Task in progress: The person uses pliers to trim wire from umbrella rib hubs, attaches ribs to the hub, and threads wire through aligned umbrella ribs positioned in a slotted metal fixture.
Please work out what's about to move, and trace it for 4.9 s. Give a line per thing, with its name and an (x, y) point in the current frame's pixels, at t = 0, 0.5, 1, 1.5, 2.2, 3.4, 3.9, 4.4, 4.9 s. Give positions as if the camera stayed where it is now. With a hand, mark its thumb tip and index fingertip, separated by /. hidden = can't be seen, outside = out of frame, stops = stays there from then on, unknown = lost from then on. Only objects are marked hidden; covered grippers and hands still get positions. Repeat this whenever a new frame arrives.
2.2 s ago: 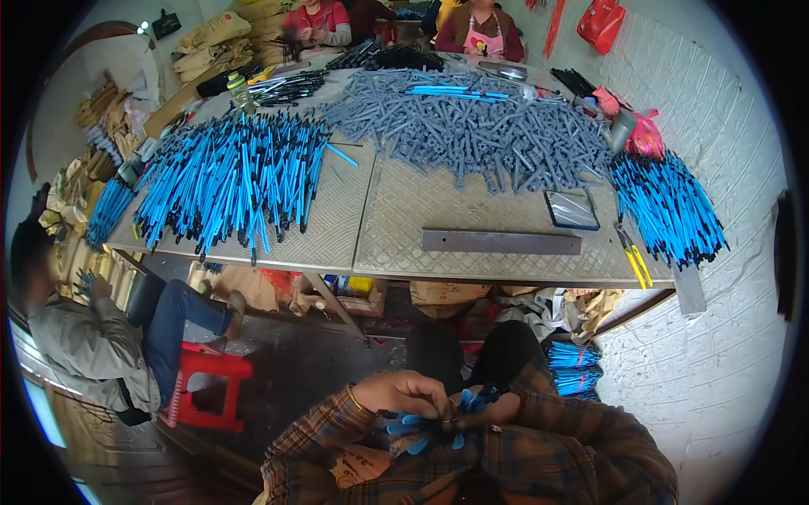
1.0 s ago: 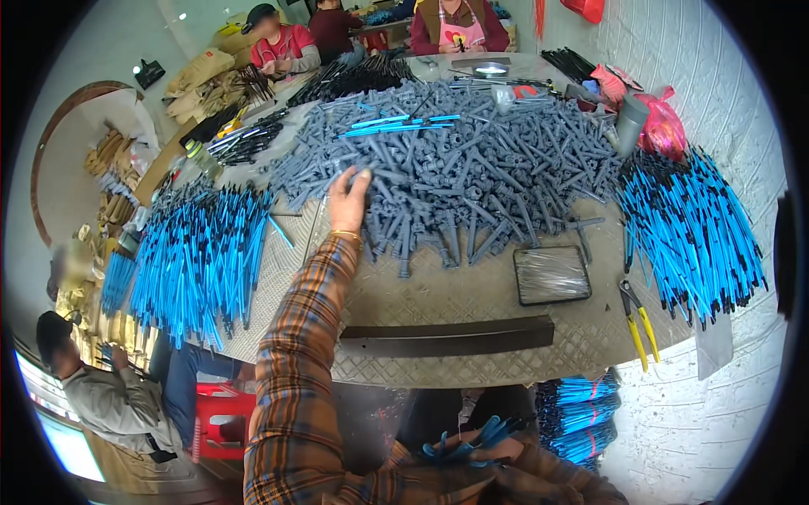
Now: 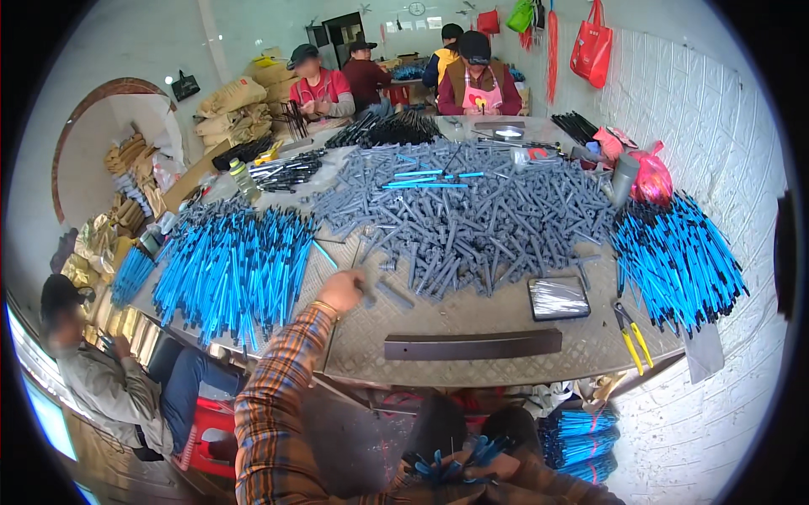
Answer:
bundle of blue umbrella ribs: (458, 462) (466, 471) (462, 468) (454, 486) (449, 500) (457, 488) (457, 491) (465, 491) (467, 490)
grey plastic umbrella hub: (363, 294) (399, 283) (389, 300) (424, 423) (443, 486) (453, 479) (450, 482) (456, 484) (459, 483)
left hand: (362, 289)/(364, 283) (404, 287)/(402, 274) (390, 311)/(387, 302) (422, 430)/(423, 420) (437, 485)/(448, 476) (436, 494)/(459, 469) (443, 496)/(454, 474) (447, 495)/(458, 475) (451, 495)/(463, 475)
right hand: (463, 473)/(449, 473) (464, 484)/(456, 483) (466, 483)/(451, 480) (458, 494)/(454, 492) (452, 504)/(448, 495) (455, 491)/(453, 483) (452, 496)/(443, 480) (467, 488)/(448, 480) (468, 486)/(452, 478)

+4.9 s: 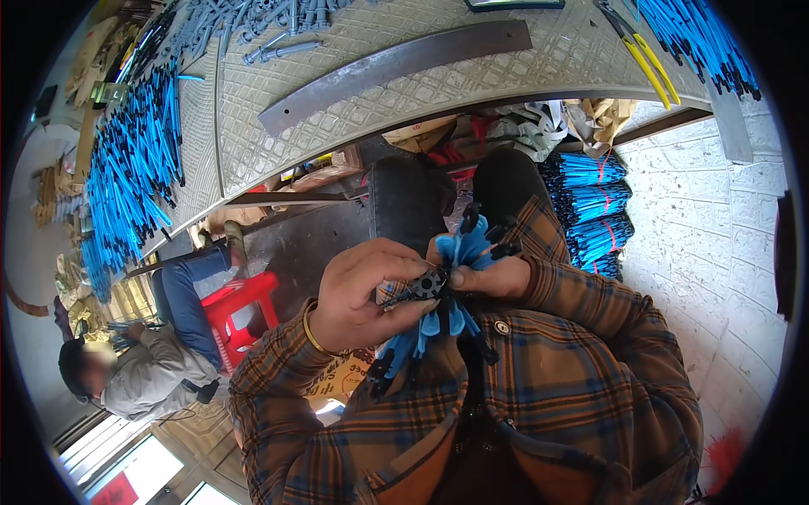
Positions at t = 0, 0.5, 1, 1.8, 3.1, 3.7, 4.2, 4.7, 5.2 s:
bundle of blue umbrella ribs: (447, 290) (445, 294) (434, 316) (438, 295) (382, 183) (372, 197) (358, 203) (368, 199) (378, 203)
grey plastic umbrella hub: (427, 284) (427, 293) (430, 318) (447, 304) (388, 197) (381, 212) (374, 223) (376, 219) (383, 225)
left hand: (425, 305)/(426, 271) (420, 317)/(421, 282) (417, 337)/(409, 286) (423, 299)/(435, 212) (356, 257)/(361, 184) (393, 226)/(374, 177) (397, 226)/(366, 192) (398, 229)/(374, 193) (405, 243)/(379, 208)
right hand: (448, 282)/(427, 270) (446, 290)/(419, 276) (446, 313)/(412, 295) (455, 308)/(425, 289) (390, 222)/(390, 185) (390, 240)/(386, 190) (399, 258)/(382, 195) (421, 224)/(393, 186) (411, 237)/(398, 202)

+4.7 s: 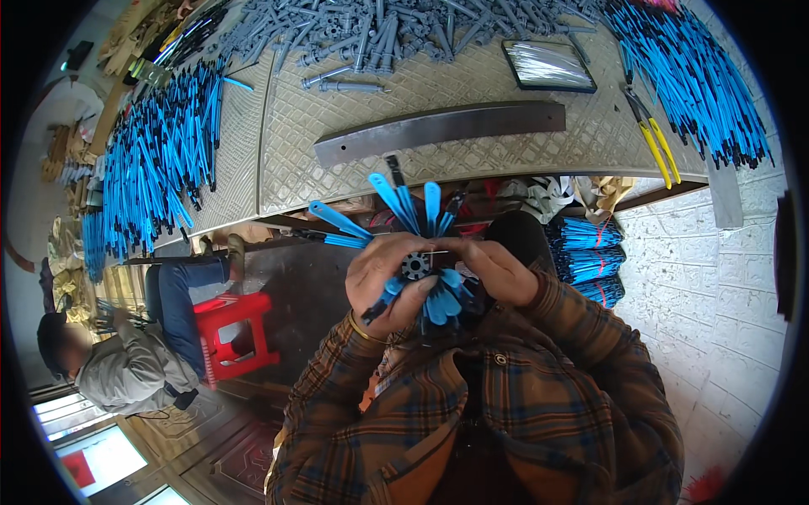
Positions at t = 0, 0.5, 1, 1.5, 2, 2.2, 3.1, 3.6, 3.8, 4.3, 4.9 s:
bundle of blue umbrella ribs: (411, 246) (419, 251) (419, 253) (436, 291) (455, 324) (460, 333) (469, 348) (470, 342) (462, 336) (454, 325) (447, 294)
grey plastic umbrella hub: (415, 265) (421, 271) (422, 274) (435, 314) (458, 351) (464, 359) (467, 357) (464, 349) (458, 343) (446, 336) (437, 314)
left hand: (437, 277)/(421, 243) (441, 290)/(428, 257) (438, 290)/(429, 256) (441, 332)/(440, 295) (459, 366)/(445, 332) (466, 377)/(458, 342) (465, 375)/(463, 341) (465, 368)/(468, 333) (464, 363)/(464, 326) (465, 356)/(461, 324) (464, 322)/(456, 307)
right hand: (454, 275)/(429, 237) (440, 285)/(432, 252) (439, 280)/(439, 255) (459, 315)/(443, 286) (469, 341)/(449, 315) (469, 340)/(452, 321) (477, 350)/(455, 320) (476, 349)/(454, 321) (479, 352)/(455, 319) (461, 337)/(454, 311) (461, 316)/(461, 301)

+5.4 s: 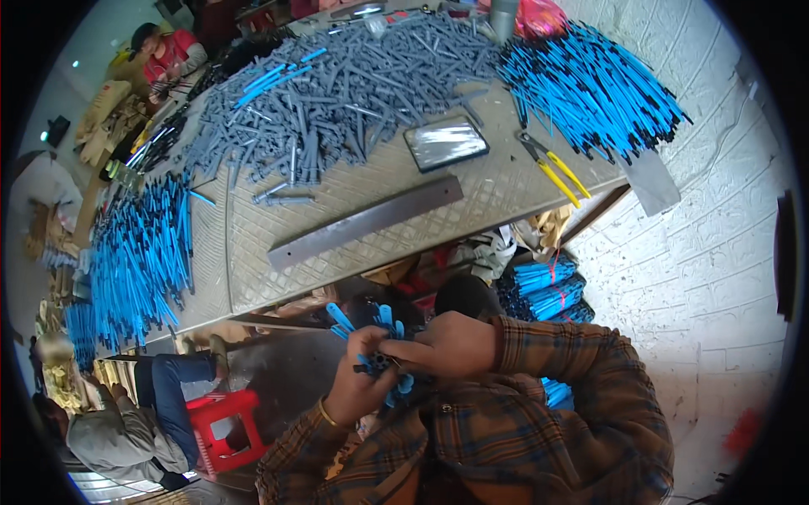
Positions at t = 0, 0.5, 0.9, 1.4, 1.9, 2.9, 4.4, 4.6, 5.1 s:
bundle of blue umbrella ribs: (377, 343) (378, 335) (379, 312) (364, 318) (367, 329) (365, 321) (366, 326) (384, 341) (375, 324)
grey plastic umbrella hub: (380, 362) (380, 356) (373, 331) (363, 339) (364, 348) (369, 343) (367, 341) (387, 355) (374, 343)
yellow-handled pliers: (552, 167) (552, 167) (552, 167) (549, 162) (424, 322) (416, 321) (426, 337) (456, 365) (445, 361)
left hand: (398, 361)/(383, 343) (401, 356)/(386, 342) (395, 333)/(379, 324) (393, 344)/(375, 338) (397, 362)/(388, 334) (399, 355)/(394, 328) (396, 365)/(395, 333) (407, 376)/(412, 344) (396, 366)/(406, 333)
right hand: (416, 365)/(389, 349) (411, 352)/(401, 340) (464, 268)/(459, 250) (554, 182)/(562, 177) (467, 311)/(451, 301) (463, 306)/(444, 295) (469, 354)/(437, 312) (482, 377)/(449, 352) (468, 368)/(446, 376)

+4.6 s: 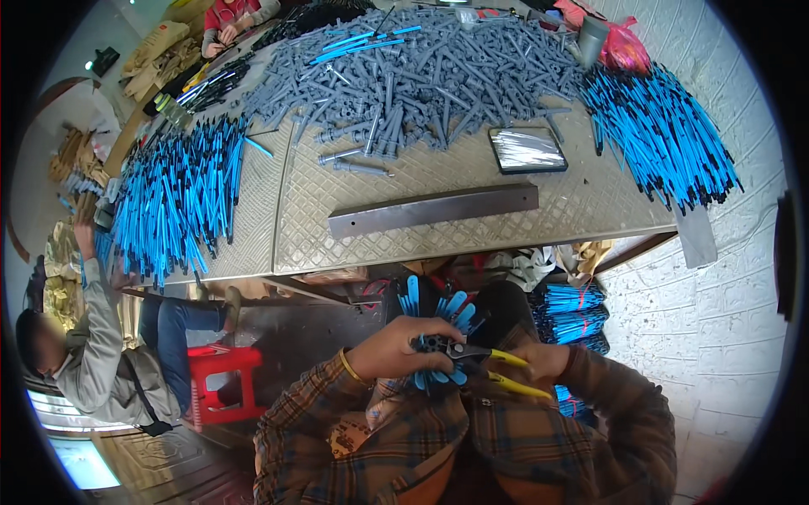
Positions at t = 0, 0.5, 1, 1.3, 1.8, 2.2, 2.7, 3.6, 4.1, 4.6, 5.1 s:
bundle of blue umbrella ribs: (432, 328) (424, 314) (422, 308) (421, 301) (422, 304) (416, 292) (417, 302) (422, 326) (423, 327) (420, 321) (430, 320)
grey plastic umbrella hub: (432, 343) (423, 327) (425, 327) (423, 319) (427, 321) (421, 309) (421, 322) (420, 339) (420, 342) (418, 337) (430, 345)
yellow-handled pliers: (493, 365) (481, 358) (481, 348) (480, 341) (485, 341) (473, 321) (474, 322) (481, 353) (482, 356) (476, 353) (477, 361)
left hand: (447, 368)/(460, 336) (440, 355)/(457, 325) (441, 348)/(451, 325) (438, 340)/(449, 318) (443, 343)/(451, 320) (437, 326)/(442, 302) (439, 341)/(448, 309) (439, 369)/(458, 323) (438, 377)/(457, 333) (435, 376)/(457, 335) (437, 372)/(459, 345)
right hand: (516, 382)/(487, 352) (503, 370)/(476, 374) (503, 353)/(469, 354) (503, 343)/(467, 352) (505, 355)/(466, 343) (491, 339)/(480, 297) (509, 338)/(484, 300) (507, 366)/(498, 370) (501, 366)/(494, 373) (496, 363)/(486, 373) (484, 374)/(477, 375)

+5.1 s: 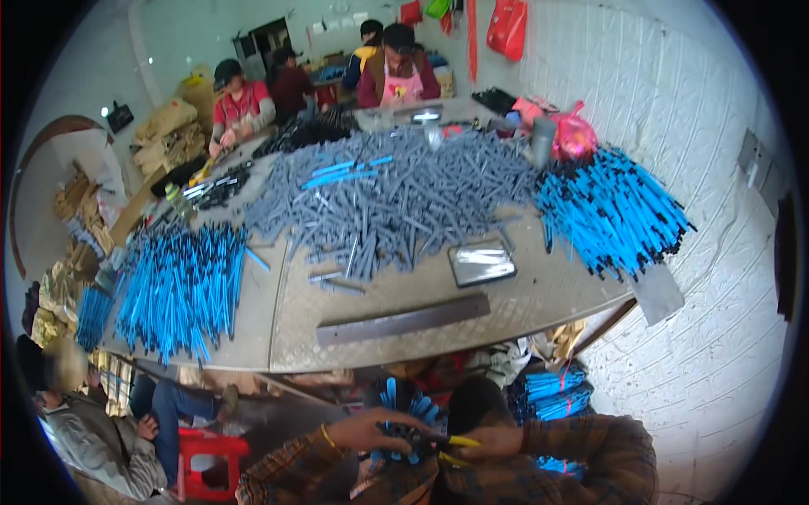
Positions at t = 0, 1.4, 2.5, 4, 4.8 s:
bundle of blue umbrella ribs: (404, 414) (236, 319) (245, 323) stops
grey plastic umbrella hub: (401, 431) hidden hidden (234, 397) (234, 397)
yellow-handled pliers: (450, 446) (550, 277) (558, 285) stops
few loose blue umbrella ribs: hidden hidden (614, 243) (439, 298) (428, 351)
left hand: (410, 453)/(429, 431) (233, 279)/(223, 258) (362, 363)/(363, 349) (382, 282)/(382, 278) (355, 368)/(368, 356)
right hand: (456, 455)/(452, 458) (565, 287)/(574, 274) (611, 247)/(619, 241) (525, 335)/(523, 320) (519, 355)/(505, 339)

